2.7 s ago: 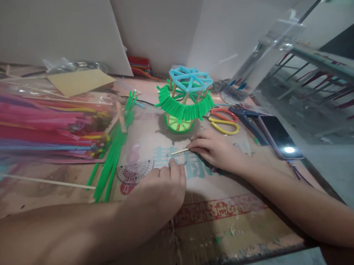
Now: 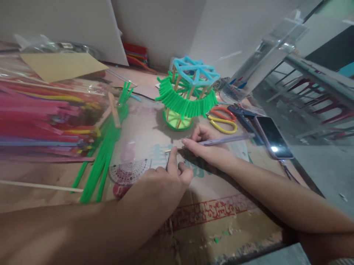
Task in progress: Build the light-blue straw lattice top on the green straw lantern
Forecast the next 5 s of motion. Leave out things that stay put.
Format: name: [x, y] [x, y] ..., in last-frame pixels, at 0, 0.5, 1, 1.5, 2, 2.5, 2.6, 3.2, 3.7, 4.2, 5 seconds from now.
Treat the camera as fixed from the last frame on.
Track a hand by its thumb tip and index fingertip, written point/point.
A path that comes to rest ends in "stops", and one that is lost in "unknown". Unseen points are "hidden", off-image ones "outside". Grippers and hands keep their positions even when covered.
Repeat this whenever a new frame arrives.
thin wooden stick: [179, 149] [179, 149] [178, 149] [178, 150] [178, 149] [177, 148] [178, 145] [186, 123] [316, 107] hidden outside
lavender pen: [222, 140] [216, 142] [215, 141] [213, 142] [213, 141] [212, 140] [211, 139] [213, 193] [202, 150] stops
right hand: [180, 140]/[193, 143] [177, 142]/[191, 146] [178, 140]/[191, 144] [176, 143]/[191, 145] [177, 142]/[192, 145] [178, 141]/[191, 145] [179, 140]/[191, 144] [198, 164]/[185, 161] unknown

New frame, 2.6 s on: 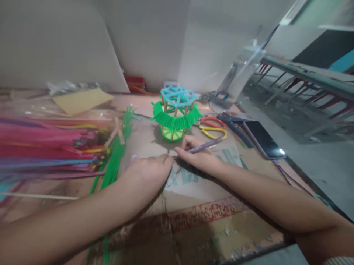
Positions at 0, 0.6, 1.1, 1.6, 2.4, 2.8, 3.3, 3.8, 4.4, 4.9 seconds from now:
thin wooden stick: [174, 155] [175, 136] [247, 120] [215, 5] [209, 8] [194, 18] [192, 15] stops
lavender pen: [201, 147] [205, 194] [196, 158] stops
left hand: [157, 170]/[166, 168] [131, 150]/[140, 155] [176, 133]/[173, 140] [173, 77]/[171, 83] [176, 85]/[179, 97] [179, 80]/[174, 94] [170, 91]/[167, 89] [170, 92]/[167, 90] [175, 83]/[177, 84] [173, 84]/[177, 86]
right hand: [173, 150]/[184, 153] [187, 169]/[177, 167] [219, 123]/[193, 126] outside/[188, 52] [195, 27]/[186, 68] [182, 49]/[179, 74] [181, 49]/[178, 72] [181, 50]/[179, 73] [180, 47]/[179, 74] [180, 51]/[179, 74]

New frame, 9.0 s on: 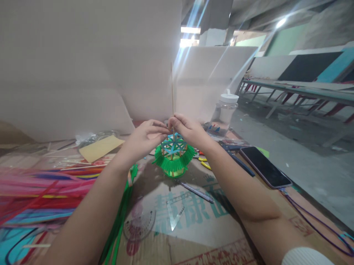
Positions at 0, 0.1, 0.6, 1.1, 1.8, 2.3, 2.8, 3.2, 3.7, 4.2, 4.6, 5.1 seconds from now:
thin wooden stick: [173, 101] [173, 101] [172, 101] [172, 101] [172, 101] [173, 102] [175, 101] [183, 95] [164, 96] [176, 139] [157, 146] [155, 148]
scissors with red and yellow handles: [202, 160] [202, 160] [202, 160] [202, 160] [202, 160] [202, 160] [202, 160] [202, 160] [202, 160] [206, 161] [232, 161] [195, 239]
left hand: [168, 134]/[172, 134] [168, 134]/[172, 134] [168, 134]/[172, 134] [167, 134]/[171, 133] [167, 133]/[170, 133] [171, 135]/[174, 135] [174, 134]/[176, 134] [178, 135]/[177, 132] [166, 155]/[165, 153] [165, 222]/[166, 210] [144, 202]/[150, 196] [129, 197]/[140, 192]
right hand: [169, 119]/[170, 130] [169, 119]/[170, 130] [169, 119]/[170, 130] [169, 119]/[170, 130] [169, 119]/[169, 130] [169, 118]/[170, 130] [169, 117]/[169, 130] [175, 111]/[170, 125] [199, 156]/[198, 159] [209, 167]/[201, 155] [230, 167]/[224, 152] outside/[180, 210]

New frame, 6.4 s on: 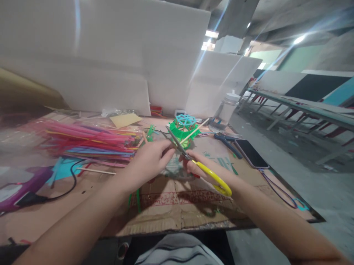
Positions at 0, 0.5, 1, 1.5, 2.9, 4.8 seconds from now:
thin wooden stick: [192, 132] [175, 130] [185, 118] [196, 129] [190, 132] [177, 139]
scissors with red and yellow handles: [195, 162] [181, 155] [191, 158] [193, 159] [192, 164] [206, 158]
left hand: [172, 149]/[168, 157] [160, 140]/[159, 146] [167, 138]/[169, 142] [172, 143]/[174, 146] [166, 146]/[170, 147] [179, 143]/[178, 143]
right hand: [184, 164]/[181, 163] [166, 153]/[176, 159] [182, 159]/[178, 157] [183, 161]/[177, 157] [176, 166]/[181, 163] [207, 157]/[202, 154]

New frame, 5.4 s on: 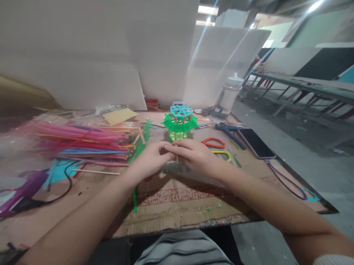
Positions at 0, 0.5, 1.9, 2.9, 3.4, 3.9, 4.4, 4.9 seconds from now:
thin wooden stick: [174, 145] [191, 146] [184, 178] [191, 162] [195, 153] [185, 161] [187, 161] [190, 156]
yellow sandpaper sheet: [119, 116] [128, 114] [184, 174] [187, 178] [188, 177] [185, 174] stops
left hand: [178, 155]/[179, 157] [136, 119]/[127, 120] [184, 178]/[184, 165] [184, 178]/[183, 165] [185, 174]/[181, 162] [184, 165]/[182, 168] [183, 163]/[181, 166] [178, 157]/[173, 166]
right hand: [177, 158]/[163, 151] [189, 144]/[189, 148] [186, 172]/[186, 176] [187, 171]/[187, 175] [195, 145]/[195, 154] [184, 153]/[187, 160] [183, 156]/[187, 162] [186, 152]/[188, 158]

